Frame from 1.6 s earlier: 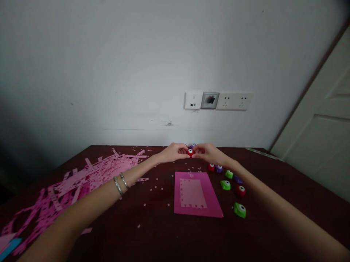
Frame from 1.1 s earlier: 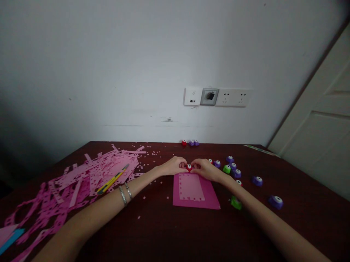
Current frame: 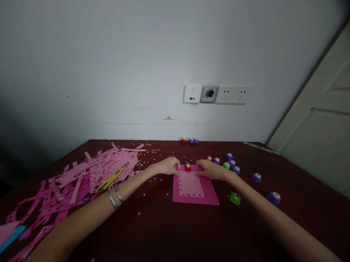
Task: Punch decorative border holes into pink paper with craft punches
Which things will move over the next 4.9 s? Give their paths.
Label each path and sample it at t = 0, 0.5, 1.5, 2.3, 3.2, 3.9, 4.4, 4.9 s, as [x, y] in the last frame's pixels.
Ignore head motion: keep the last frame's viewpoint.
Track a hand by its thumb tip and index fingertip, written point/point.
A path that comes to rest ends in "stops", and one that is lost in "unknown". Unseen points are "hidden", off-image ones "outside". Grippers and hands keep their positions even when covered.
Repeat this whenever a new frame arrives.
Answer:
light pink paper with punched border: [190, 184] [190, 186] [186, 184] [186, 178] stops
left hand: [181, 176]/[179, 172] [180, 177]/[179, 173] [178, 171]/[177, 173] [177, 167]/[177, 169] [180, 162]/[177, 163] [189, 167]/[182, 167] [189, 169]/[182, 167] [186, 168]/[184, 168]
right hand: [197, 174]/[199, 173] [197, 175]/[200, 174] [196, 171]/[197, 175] [196, 167]/[196, 170] [194, 162]/[196, 166] [189, 166]/[195, 169] [189, 168]/[197, 170] [187, 166]/[199, 170]

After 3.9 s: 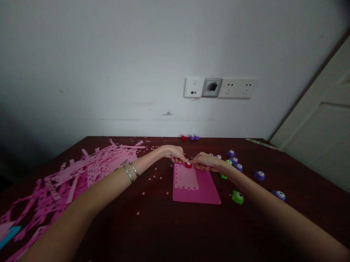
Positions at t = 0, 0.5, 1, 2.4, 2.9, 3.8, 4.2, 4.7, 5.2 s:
left hand: [190, 165]/[183, 165] [189, 167]/[183, 165] [186, 165]/[185, 166] [184, 166]/[182, 168] [185, 185]/[187, 177] [186, 191]/[190, 180] [186, 191]/[190, 180] [183, 166]/[184, 164] [191, 197]/[191, 182]
right hand: [190, 164]/[196, 167] [190, 166]/[198, 168] [188, 164]/[200, 168] [199, 162]/[204, 167] [192, 166]/[189, 161] [191, 167]/[188, 164] [191, 166]/[188, 162] [192, 159]/[190, 158] [192, 166]/[189, 164]

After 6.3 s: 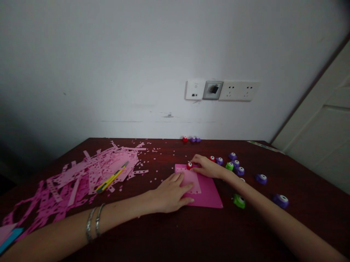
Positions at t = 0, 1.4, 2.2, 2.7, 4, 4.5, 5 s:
red craft punch: [189, 166] [191, 164] [217, 171] [223, 186] stops
right hand: [192, 168]/[188, 166] [193, 166]/[191, 165] [219, 175]/[217, 173] [225, 190]/[221, 184] [191, 141]/[189, 138] [187, 141]/[186, 141] [187, 142]/[185, 141]

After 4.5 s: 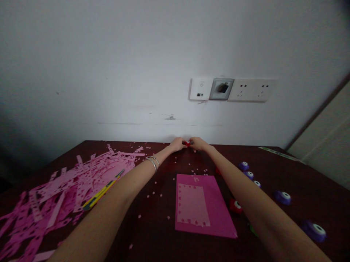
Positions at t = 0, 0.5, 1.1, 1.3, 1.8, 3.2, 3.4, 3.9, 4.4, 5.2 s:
red craft punch: [188, 144] [188, 145] [193, 168] [194, 177] stops
left hand: [187, 147]/[188, 145] [188, 148]/[187, 148] [191, 171]/[192, 169] [193, 181]/[192, 177] [192, 183]/[192, 177] [187, 196]/[182, 185] [184, 195]/[180, 186] [180, 190]/[180, 188] [178, 186]/[181, 186] [178, 183]/[180, 184]
right hand: [190, 146]/[189, 145] [190, 147]/[188, 145] [195, 170]/[193, 168] [198, 179]/[194, 175] [197, 182]/[193, 178] [206, 183]/[203, 184] [205, 185]/[203, 186] [201, 184]/[201, 185] [200, 182]/[206, 192] [201, 181]/[199, 179]

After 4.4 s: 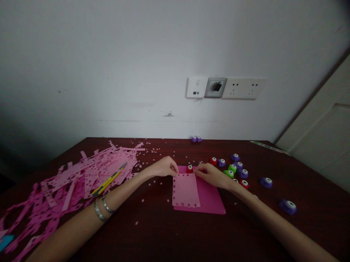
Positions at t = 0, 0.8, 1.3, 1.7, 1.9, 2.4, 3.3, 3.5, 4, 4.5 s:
light pink paper with punched border: [186, 190] [185, 188] [184, 187] [184, 185] [184, 185] [186, 184] hidden hidden [186, 183] [183, 183]
left hand: [177, 175]/[179, 176] [176, 173]/[178, 174] [177, 173]/[179, 174] [175, 171]/[177, 172] [177, 168]/[178, 165] [195, 218]/[194, 190] unknown
right hand: [195, 171]/[201, 179] [197, 171]/[195, 170] [196, 174]/[192, 167] [197, 173]/[191, 164] [196, 175]/[189, 164] [195, 174]/[188, 162] [194, 173]/[188, 164] [195, 174]/[189, 163] [193, 163]/[200, 167] [193, 168]/[200, 170]

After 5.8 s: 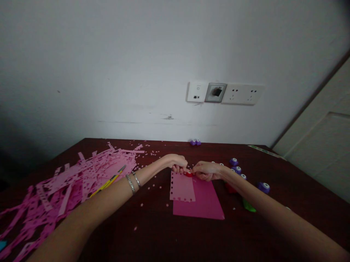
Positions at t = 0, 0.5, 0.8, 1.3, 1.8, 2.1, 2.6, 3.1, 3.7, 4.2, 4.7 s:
red craft punch: [188, 173] [189, 174] [189, 174] [189, 173] [192, 173] [191, 172] [191, 172] [192, 171] [206, 169] [220, 180] [222, 182]
light pink paper with punched border: [182, 187] [182, 187] [185, 190] [184, 187] [188, 186] [187, 187] [187, 187] [187, 187] [186, 186] [189, 191] [192, 194]
left hand: [187, 173]/[185, 174] [190, 170]/[185, 172] [185, 175]/[182, 172] [195, 218]/[192, 190] [197, 218]/[194, 191] unknown
right hand: [192, 173]/[200, 174] [192, 171]/[202, 175] [195, 170]/[195, 167] [191, 175]/[187, 168] [195, 175]/[190, 167] [195, 174]/[188, 165] [194, 174]/[187, 163] [193, 174]/[188, 161] [206, 171]/[204, 159] [220, 182]/[217, 169] [219, 183]/[215, 179]

